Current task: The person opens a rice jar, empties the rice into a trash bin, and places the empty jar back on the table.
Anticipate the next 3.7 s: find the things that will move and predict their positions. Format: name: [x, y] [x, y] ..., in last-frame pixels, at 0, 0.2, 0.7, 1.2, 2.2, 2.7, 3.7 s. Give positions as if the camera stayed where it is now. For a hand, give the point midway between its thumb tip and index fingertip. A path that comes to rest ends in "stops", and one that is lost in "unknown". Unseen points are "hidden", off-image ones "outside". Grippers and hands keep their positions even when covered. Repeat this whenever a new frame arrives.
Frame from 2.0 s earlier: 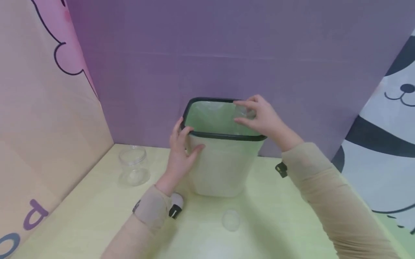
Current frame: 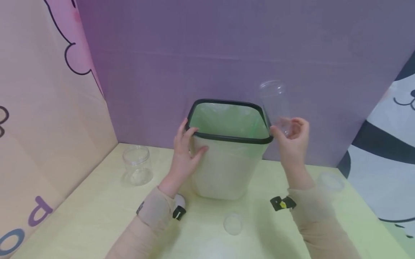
tall clear plastic rice jar: hidden [290, 110] [309, 126] [292, 161] [265, 207] [263, 211] hidden

